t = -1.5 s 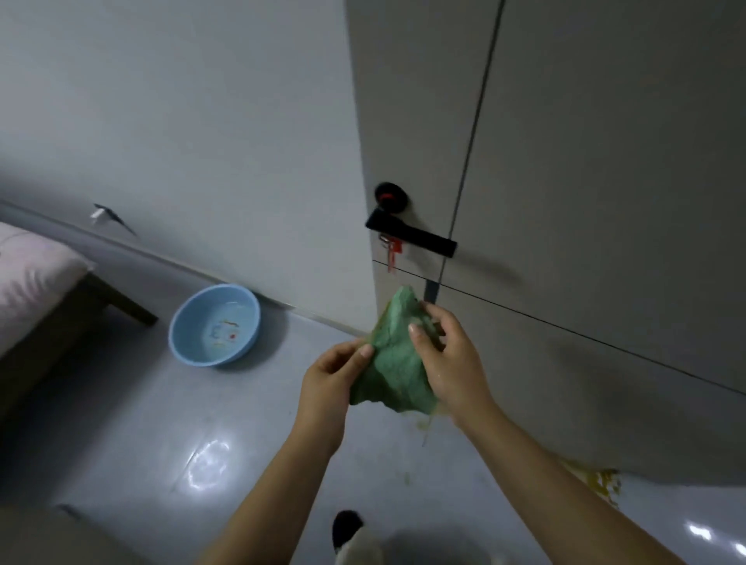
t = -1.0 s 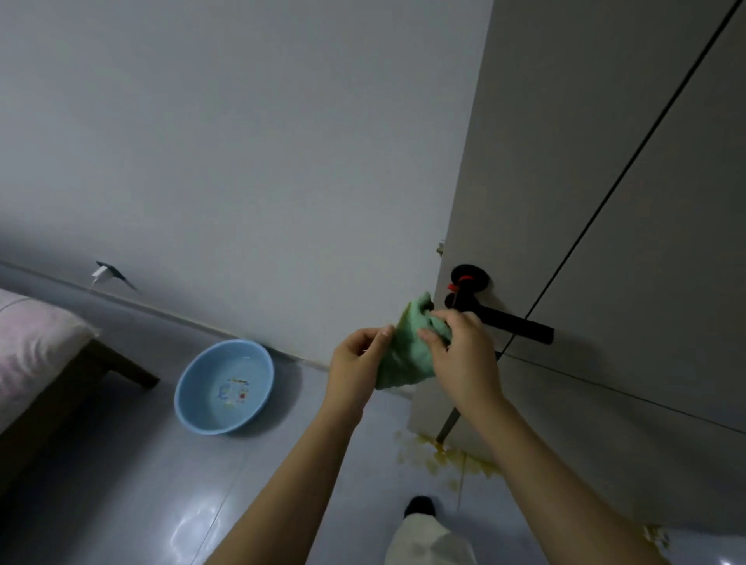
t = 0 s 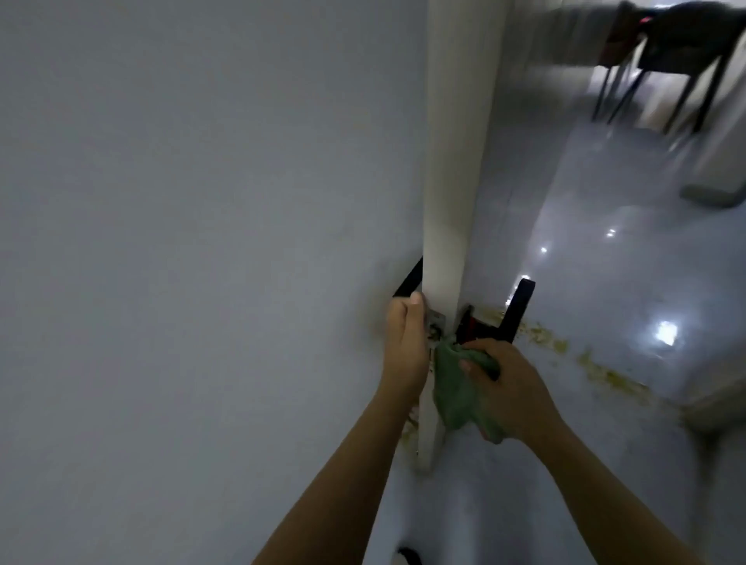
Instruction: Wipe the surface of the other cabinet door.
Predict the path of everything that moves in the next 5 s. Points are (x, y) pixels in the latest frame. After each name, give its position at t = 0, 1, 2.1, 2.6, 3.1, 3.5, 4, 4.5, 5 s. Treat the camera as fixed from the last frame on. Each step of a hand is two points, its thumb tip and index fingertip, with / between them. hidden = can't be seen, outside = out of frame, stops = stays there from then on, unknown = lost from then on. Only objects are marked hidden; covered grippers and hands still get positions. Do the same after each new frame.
pink and green cleaning cloth: (459, 390) outside outside outside outside outside outside outside outside
pale wooden door with black handle: (484, 198) outside outside outside stops
left hand: (412, 293)/(423, 314) outside outside outside outside outside outside outside outside
right hand: (461, 355)/(457, 344) outside outside outside outside outside outside outside outside

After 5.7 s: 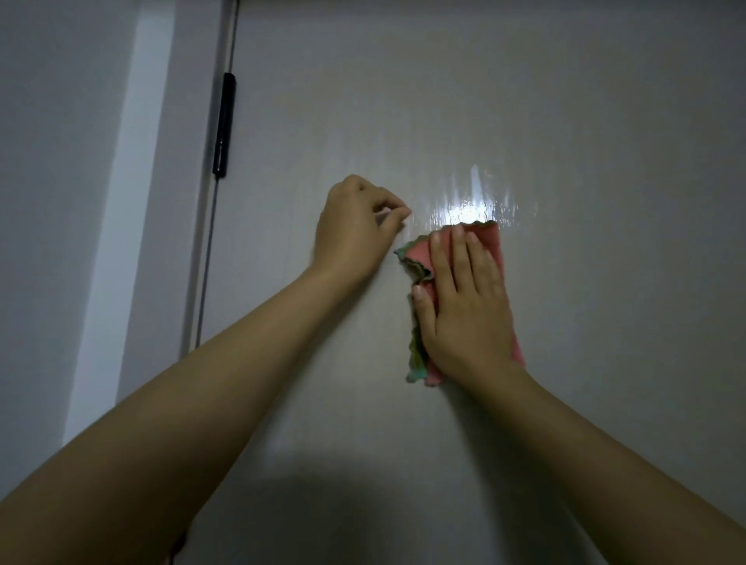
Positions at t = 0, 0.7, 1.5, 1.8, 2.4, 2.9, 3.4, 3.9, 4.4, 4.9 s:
pink and green cleaning cloth: (458, 301) (468, 112) (326, 104) (303, 143) (321, 43) (328, 83) (350, 172) (400, 142) (477, 115) (515, 79)
left hand: (402, 203)/(401, 204) (295, 156)/(301, 138) (222, 125)/(231, 101) (239, 144)/(220, 93) (250, 145)/(239, 105) (261, 153)/(242, 107) (269, 149)/(260, 117) (277, 150)/(262, 124) (364, 132)/(355, 91) (407, 134)/(396, 108)
right hand: (420, 282)/(443, 232) (439, 88)/(463, 49) (301, 89)/(295, 49) (277, 133)/(261, 87) (285, 30)/outside (294, 67)/(299, 31) (317, 157)/(310, 114) (374, 122)/(378, 84) (451, 91)/(463, 54) (490, 60)/(500, 26)

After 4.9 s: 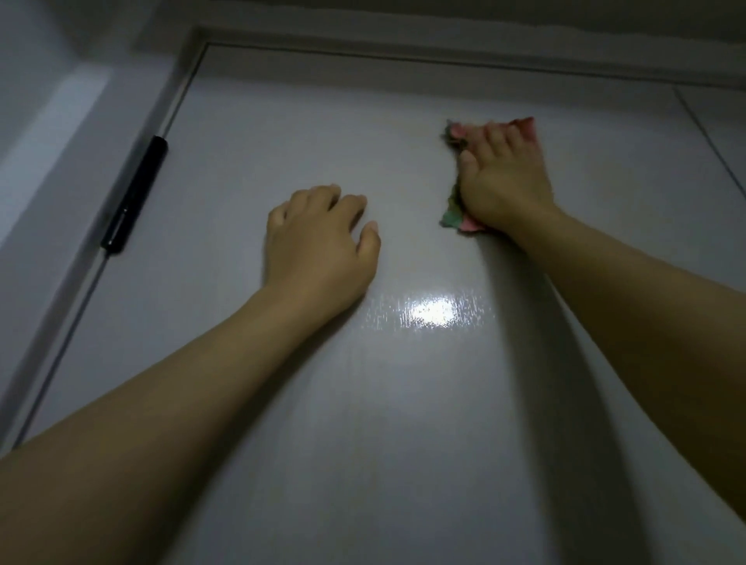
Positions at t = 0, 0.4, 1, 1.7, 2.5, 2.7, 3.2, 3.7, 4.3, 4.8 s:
pink and green cleaning cloth: (490, 174) (457, 153) (444, 186) (553, 225) (672, 227) (711, 263) outside outside outside outside
left hand: (373, 216)/(361, 188) (366, 224)/(362, 190) (372, 227)/(360, 186) (455, 205)/(428, 165) (511, 222)/(470, 172) (612, 223)/(571, 172) (661, 257)/(607, 193) (676, 259)/(609, 191) outside outside
right hand: (464, 152)/(470, 125) (422, 128)/(430, 110) (419, 163)/(408, 128) (542, 200)/(525, 167) (659, 203)/(636, 174) (696, 243)/(661, 204) outside/(735, 188) outside outside outside

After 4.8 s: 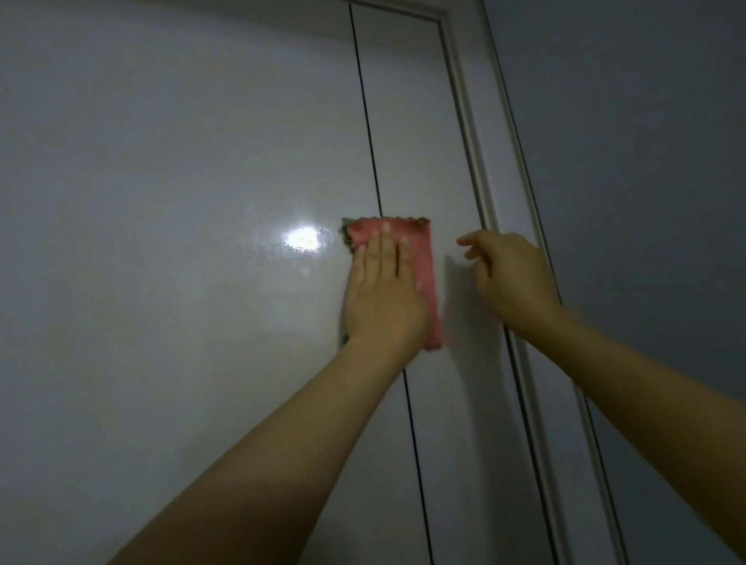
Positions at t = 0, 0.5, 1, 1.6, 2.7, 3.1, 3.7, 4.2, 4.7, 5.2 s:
pink and green cleaning cloth: (394, 280) (422, 307) (435, 336) (360, 298) (243, 321) (129, 332) outside outside (36, 259) (159, 264)
left hand: (425, 284)/(401, 222) (468, 306)/(464, 258) (480, 345)/(479, 296) (393, 288)/(381, 243) (283, 300)/(265, 248) (173, 310)/(153, 251) (17, 243)/(2, 178) outside (80, 239)/(61, 176) (197, 266)/(201, 211)
right hand: (486, 254)/(463, 236) (506, 299)/(509, 253) (517, 310)/(514, 269) (504, 331)/(496, 296) (343, 318)/(340, 275) (208, 356)/(228, 282) (127, 356)/(147, 256) (140, 358)/(159, 262) (175, 343)/(177, 304) (273, 357)/(280, 325)

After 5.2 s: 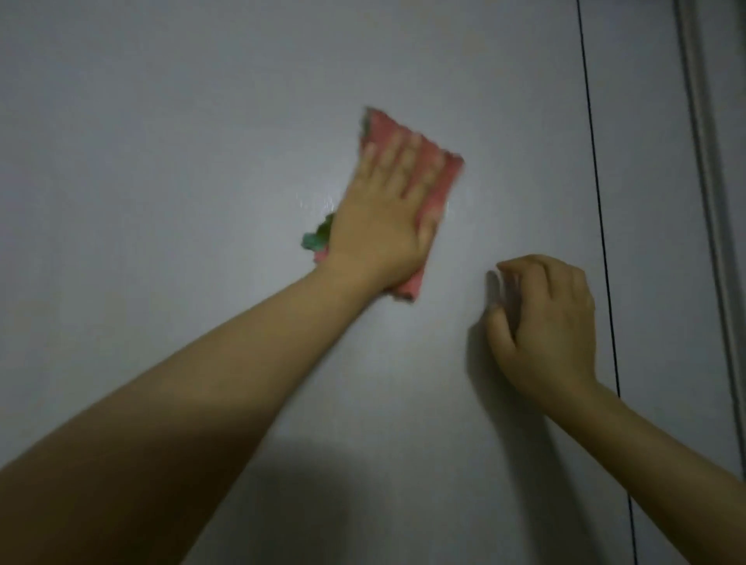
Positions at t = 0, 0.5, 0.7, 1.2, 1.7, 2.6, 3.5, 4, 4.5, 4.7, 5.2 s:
pink and green cleaning cloth: (390, 204) (362, 267) (248, 254) (84, 255) outside outside outside outside (42, 557) (41, 474) (211, 477)
left hand: (432, 208)/(432, 155) (406, 258)/(408, 202) (283, 241)/(276, 180) (120, 231)/(88, 175) outside outside outside (29, 501)/outside (104, 503)/(101, 435) (76, 423)/(59, 368) (266, 437)/(255, 376)
right hand: (499, 300)/(502, 272) (454, 318)/(451, 284) (408, 340)/(398, 301) (310, 376)/(299, 336) (248, 380)/(243, 338) (218, 475)/(211, 418) (217, 483)/(214, 418) (216, 482)/(213, 419) (227, 482)/(216, 420) (251, 490)/(228, 432) (390, 519)/(379, 454)

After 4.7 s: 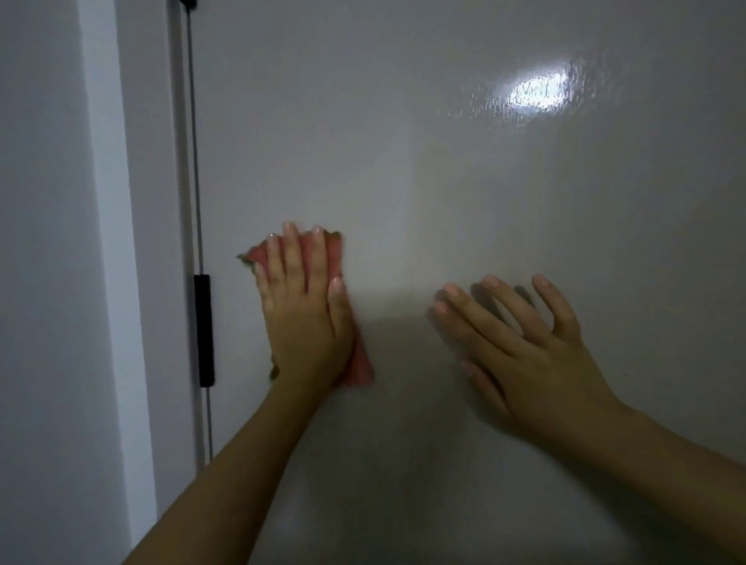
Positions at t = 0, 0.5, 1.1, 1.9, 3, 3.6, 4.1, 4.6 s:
pink and green cleaning cloth: (310, 308) (431, 329) (535, 355) (621, 307) (683, 370) (729, 375) outside outside
left hand: (328, 274)/(308, 233) (477, 305)/(465, 249) (588, 348)/(602, 289) (677, 298)/(696, 230) (739, 373)/outside outside outside outside
right hand: (470, 344)/(449, 293) (616, 392)/(605, 334) (713, 414)/(694, 351) outside outside outside outside outside

